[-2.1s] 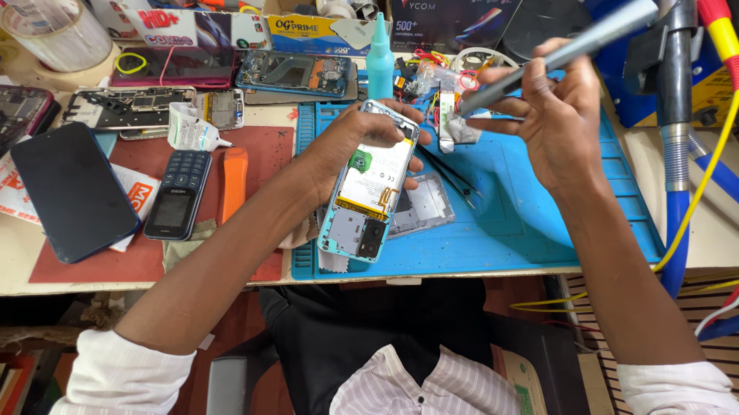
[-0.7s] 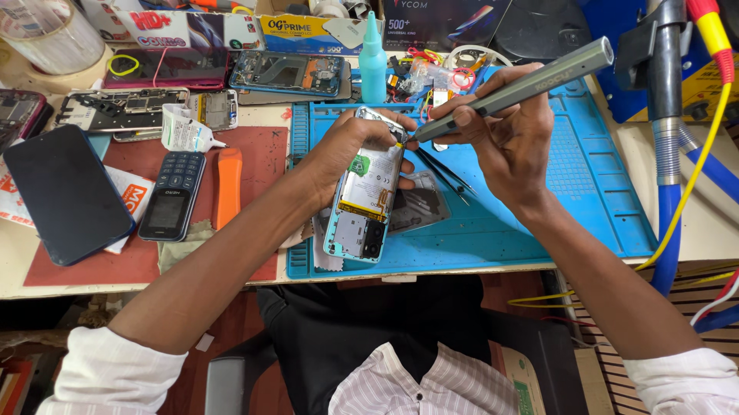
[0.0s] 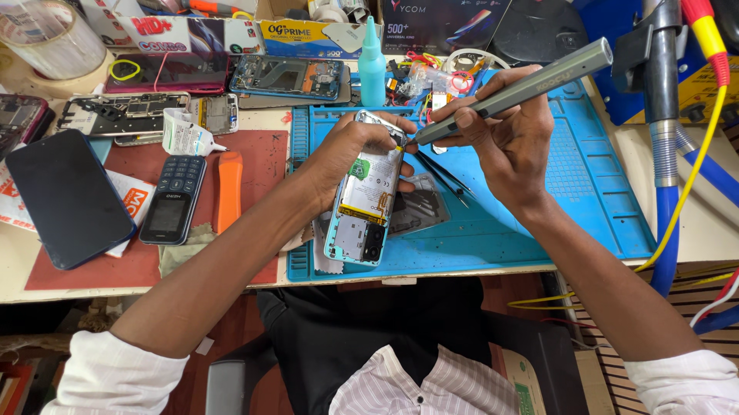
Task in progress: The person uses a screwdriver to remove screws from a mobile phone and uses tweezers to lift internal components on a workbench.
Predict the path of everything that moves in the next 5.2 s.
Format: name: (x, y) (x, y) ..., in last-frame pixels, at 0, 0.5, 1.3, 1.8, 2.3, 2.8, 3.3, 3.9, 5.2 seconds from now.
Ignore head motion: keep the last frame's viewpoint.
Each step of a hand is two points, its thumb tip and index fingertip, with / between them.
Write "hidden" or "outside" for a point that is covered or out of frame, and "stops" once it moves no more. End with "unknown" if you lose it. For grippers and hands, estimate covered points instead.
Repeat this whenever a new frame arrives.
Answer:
gray pen-style electric screwdriver: (510, 93) (512, 95) (514, 94) (538, 78) (454, 129) (449, 163) (449, 163) hidden hidden
left hand: (389, 143)/(414, 132) (390, 145)/(415, 132) (389, 144)/(415, 132) (390, 145)/(415, 132) (390, 146)/(414, 134) (392, 146)/(416, 127) (397, 148)/(416, 127) (404, 160)/(428, 124) (395, 120)/(409, 118)
right hand: (463, 107)/(488, 94) (464, 109)/(487, 90) (466, 106)/(490, 93) (489, 93)/(509, 75) (440, 141)/(458, 124) (431, 148)/(426, 131) (421, 159)/(418, 147) (419, 159)/(424, 150) (427, 200)/(434, 187)

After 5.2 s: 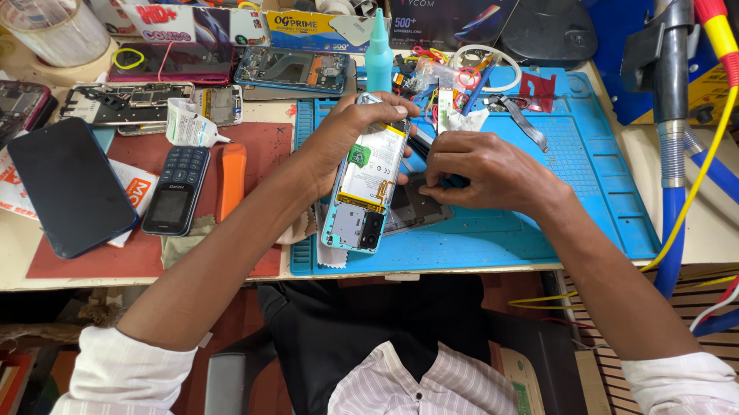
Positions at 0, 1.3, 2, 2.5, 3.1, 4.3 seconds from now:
gray pen-style electric screwdriver: hidden (457, 166) (558, 58) (537, 91) (531, 96) (534, 99)
left hand: (401, 113)/(416, 112) (396, 126)/(416, 116) (402, 129)/(419, 117) (401, 133)/(414, 109) (407, 143)/(416, 118) (407, 144)/(418, 118)
right hand: (432, 196)/(439, 183) (439, 170)/(438, 145) (523, 67)/(536, 52) (484, 96)/(518, 78) (480, 98)/(509, 87) (477, 101)/(512, 85)

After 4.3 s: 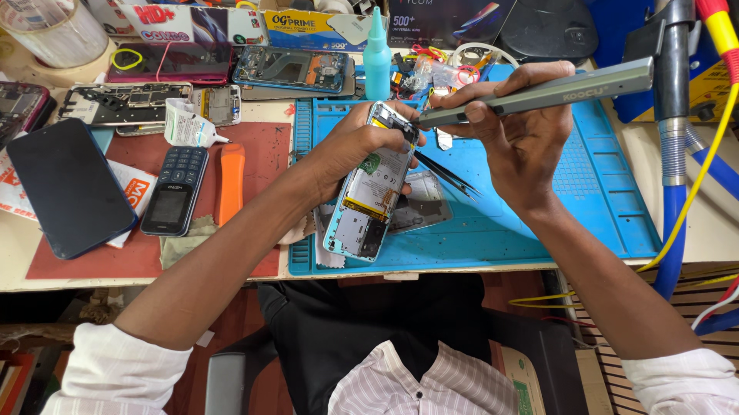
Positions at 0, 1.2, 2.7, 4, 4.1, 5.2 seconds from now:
left hand: (406, 144)/(416, 118) (404, 142)/(415, 116) (405, 145)/(429, 133) (408, 144)/(429, 133) (406, 144)/(426, 131) (406, 149)/(420, 123)

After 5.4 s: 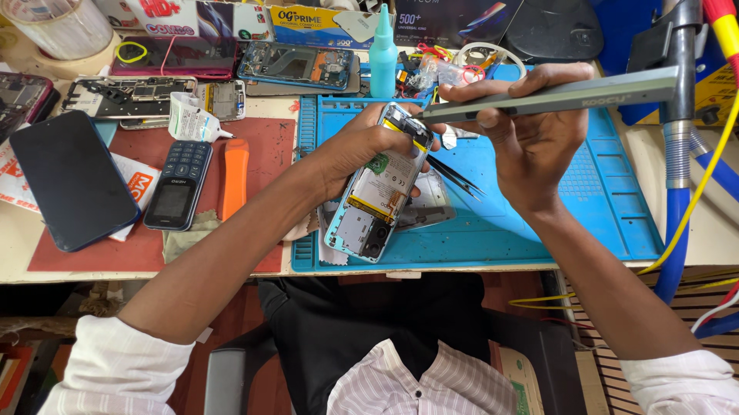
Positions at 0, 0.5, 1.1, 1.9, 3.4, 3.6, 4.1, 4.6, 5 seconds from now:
gray pen-style electric screwdriver: (547, 99) (541, 103) (541, 100) (541, 101) (546, 102) (546, 103) (554, 101) (580, 79) (577, 77)
left hand: (414, 150)/(436, 125) (415, 150)/(433, 120) (415, 152)/(439, 133) (416, 150)/(440, 133) (422, 150)/(439, 132) (422, 151)/(439, 135) (420, 153)/(443, 136) (428, 128)/(429, 125) (426, 120)/(423, 128)
right hand: (491, 106)/(525, 92) (480, 109)/(519, 89) (477, 107)/(517, 91) (481, 104)/(519, 88) (484, 108)/(519, 90) (485, 107)/(521, 87) (498, 107)/(535, 83) (528, 79)/(555, 73) (529, 79)/(553, 70)

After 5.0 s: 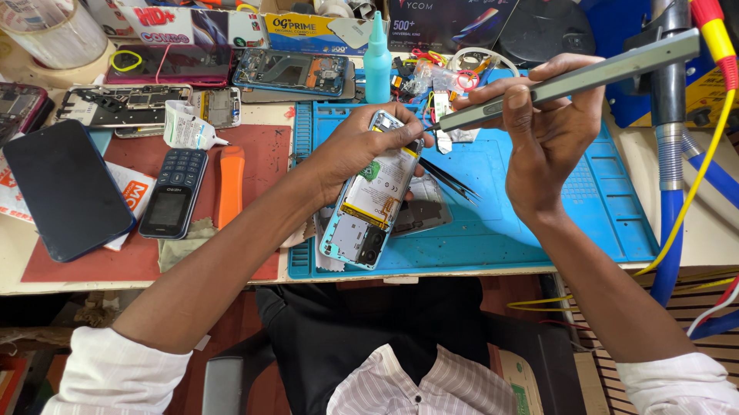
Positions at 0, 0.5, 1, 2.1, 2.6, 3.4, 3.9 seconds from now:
opened teal smartphone with exposed battery: (372, 191) (373, 195) (532, 244) (358, 197) (359, 202) (365, 199) (366, 200)
gray pen-style electric screwdriver: (566, 84) (472, 157) hidden hidden (462, 189) (537, 81) (538, 102)
left hand: (420, 126)/(417, 134) (416, 125)/(415, 133) (609, 196)/(612, 204) (392, 93)/(409, 135) (392, 99)/(409, 140) (383, 101)/(419, 137) (385, 89)/(406, 134)
right hand: (519, 86)/(543, 77) (453, 165)/(463, 141) (606, 233)/(602, 209) (423, 192)/(413, 188) (438, 178)/(443, 159) (549, 85)/(544, 48) (503, 109)/(536, 89)

